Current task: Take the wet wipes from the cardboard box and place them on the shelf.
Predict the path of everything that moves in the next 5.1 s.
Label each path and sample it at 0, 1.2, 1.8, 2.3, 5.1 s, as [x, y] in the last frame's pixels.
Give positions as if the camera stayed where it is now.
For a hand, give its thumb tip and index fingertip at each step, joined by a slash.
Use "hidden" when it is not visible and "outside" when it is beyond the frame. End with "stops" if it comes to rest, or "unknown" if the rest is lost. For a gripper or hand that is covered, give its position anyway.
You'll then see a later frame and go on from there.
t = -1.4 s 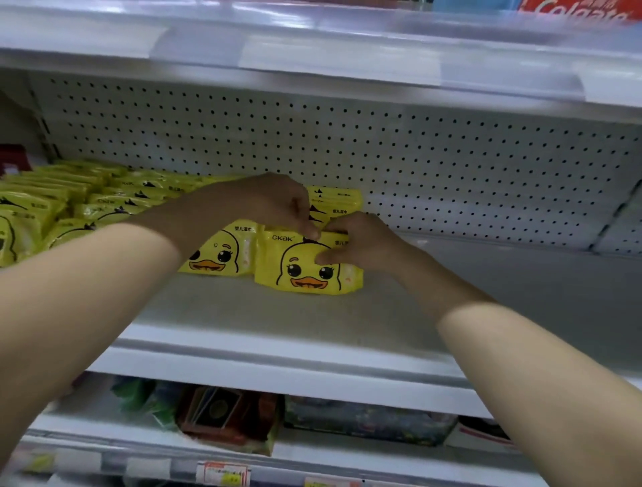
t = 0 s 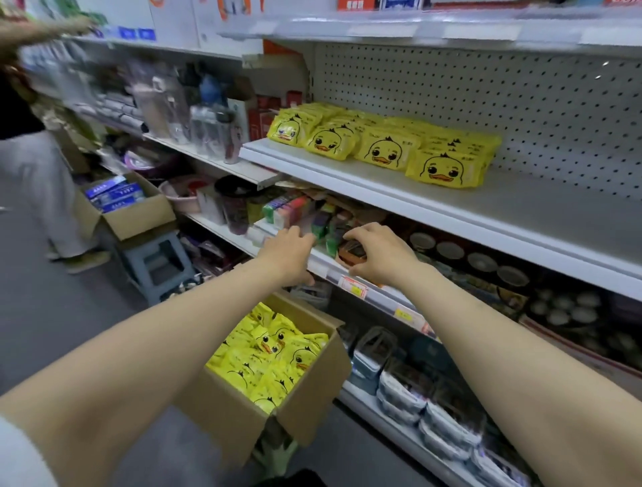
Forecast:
yellow duck wet wipes pack: hidden [272, 322] [283, 335] [258, 351] hidden
yellow duck wet wipes pack: hidden [295, 337] [305, 344] [286, 345] [481, 170]
left hand: [314, 282]/[308, 245] [261, 333]/[270, 317] [278, 342]/[282, 323] [253, 346]/[251, 345] [439, 125]/[441, 115]
right hand: [350, 270]/[345, 234] [288, 347]/[301, 336] [301, 360]/[310, 348] [289, 344]/[299, 347] [486, 176]/[486, 163]

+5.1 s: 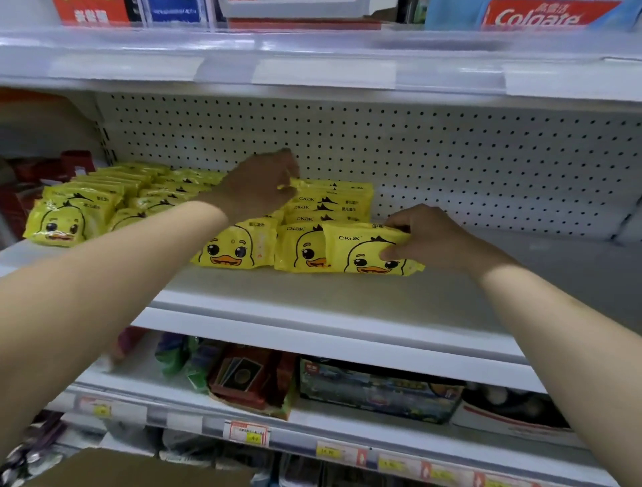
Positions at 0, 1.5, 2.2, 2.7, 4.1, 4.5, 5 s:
yellow duck wet wipes pack: [373, 251] [398, 265] [401, 268] [417, 253] [424, 232] [419, 209] [405, 211]
left hand: [300, 196]/[299, 179] [399, 243]/[395, 237] [396, 240]/[395, 240] [418, 248]/[416, 231] [422, 243]/[419, 218] [419, 220]/[420, 197] [390, 211]/[395, 191]
right hand: [381, 258]/[377, 240] [423, 245]/[424, 241] [424, 239]/[422, 239] [442, 222]/[441, 221] [460, 247]/[469, 229] [433, 215]/[457, 177] [409, 213]/[435, 195]

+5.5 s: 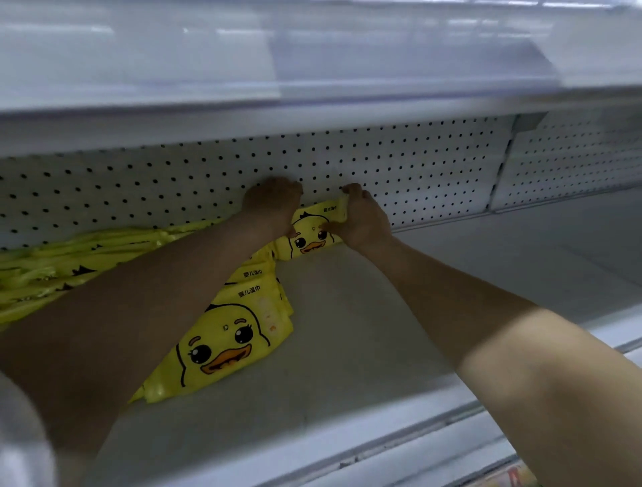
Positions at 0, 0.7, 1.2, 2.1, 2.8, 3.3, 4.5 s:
left hand: [295, 237]/[290, 198] [332, 294]/[309, 232] outside outside outside outside outside
right hand: [321, 227]/[345, 190] [387, 282]/[383, 217] outside outside outside outside outside

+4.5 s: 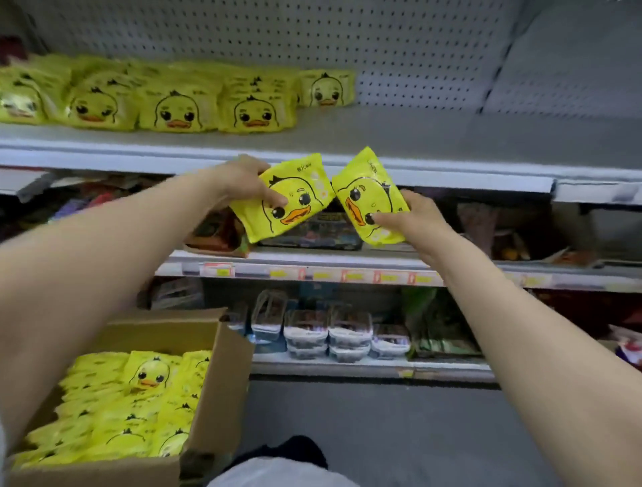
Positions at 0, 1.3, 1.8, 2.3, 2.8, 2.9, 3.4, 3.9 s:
yellow duck wet wipes pack: [286, 197] [327, 95] [326, 74] stops
yellow duck wet wipes pack: [370, 198] [386, 102] [383, 111] [386, 110] [374, 106] [366, 106] [332, 94] [325, 88]
left hand: [287, 208]/[284, 192] [324, 99]/[329, 82] [379, 109]/[379, 99] [370, 103]/[369, 98] [360, 109]/[359, 98] [353, 113]/[352, 98] [319, 111]/[320, 83] [313, 102]/[313, 71]
right hand: [371, 221]/[376, 206] [394, 112]/[393, 103] [391, 121]/[390, 111] [403, 128]/[404, 115] [393, 98]/[395, 86] [386, 100]/[386, 96] [346, 87]/[351, 85] [335, 102]/[344, 73]

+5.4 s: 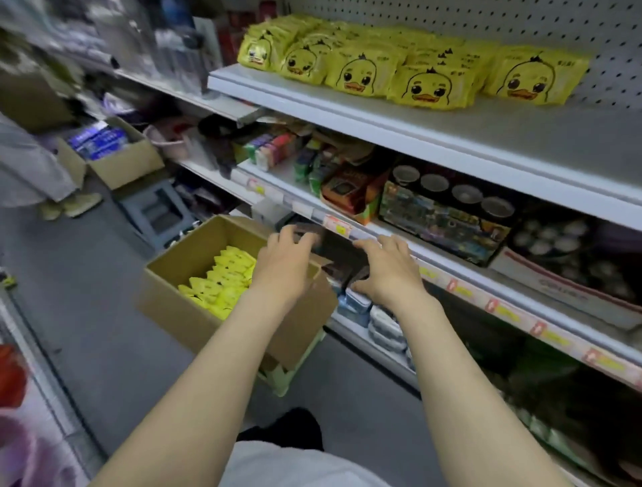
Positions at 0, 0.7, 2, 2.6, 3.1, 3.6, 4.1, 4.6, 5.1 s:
yellow duck wet wipes pack: hidden [201, 291] [217, 324] [218, 313] [232, 301] [233, 288] [318, 211] [478, 87] [532, 65]
yellow duck wet wipes pack: hidden [231, 307] [257, 345] [260, 347] [259, 346] [257, 319] [344, 246] [563, 129] outside
left hand: [312, 282]/[314, 236] [206, 274]/[209, 249] [209, 320]/[216, 318] [226, 301]/[224, 301] [238, 298]/[239, 292] [241, 285]/[235, 273] [322, 215]/[325, 206] [497, 69]/[482, 86] [539, 64]/[535, 64]
right hand: [351, 283]/[357, 240] [243, 273]/[251, 259] [250, 334]/[264, 332] [255, 332]/[267, 334] [250, 340]/[266, 333] [249, 315]/[274, 308] [339, 251]/[347, 248] [552, 147]/[563, 137] outside

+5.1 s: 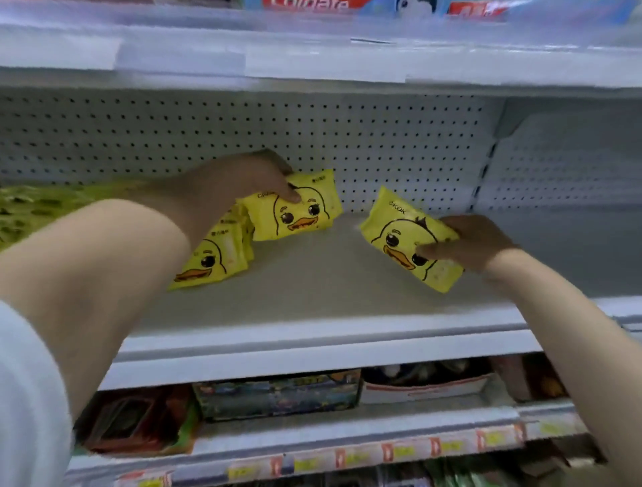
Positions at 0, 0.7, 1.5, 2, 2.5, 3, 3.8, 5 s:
yellow duck wet wipes pack: [411, 241] [344, 239] [296, 227] [296, 227] [296, 227] [296, 227] [296, 227] hidden
left hand: [298, 203]/[294, 200] [313, 201]/[309, 184] [280, 196]/[277, 190] [275, 199]/[272, 199] [280, 196]/[270, 185] [242, 274]/[227, 228] outside outside
right hand: [413, 250]/[418, 239] [352, 244]/[348, 234] [326, 190]/[331, 187] [320, 197]/[322, 197] [328, 193]/[333, 182] [310, 272]/[300, 223] outside outside

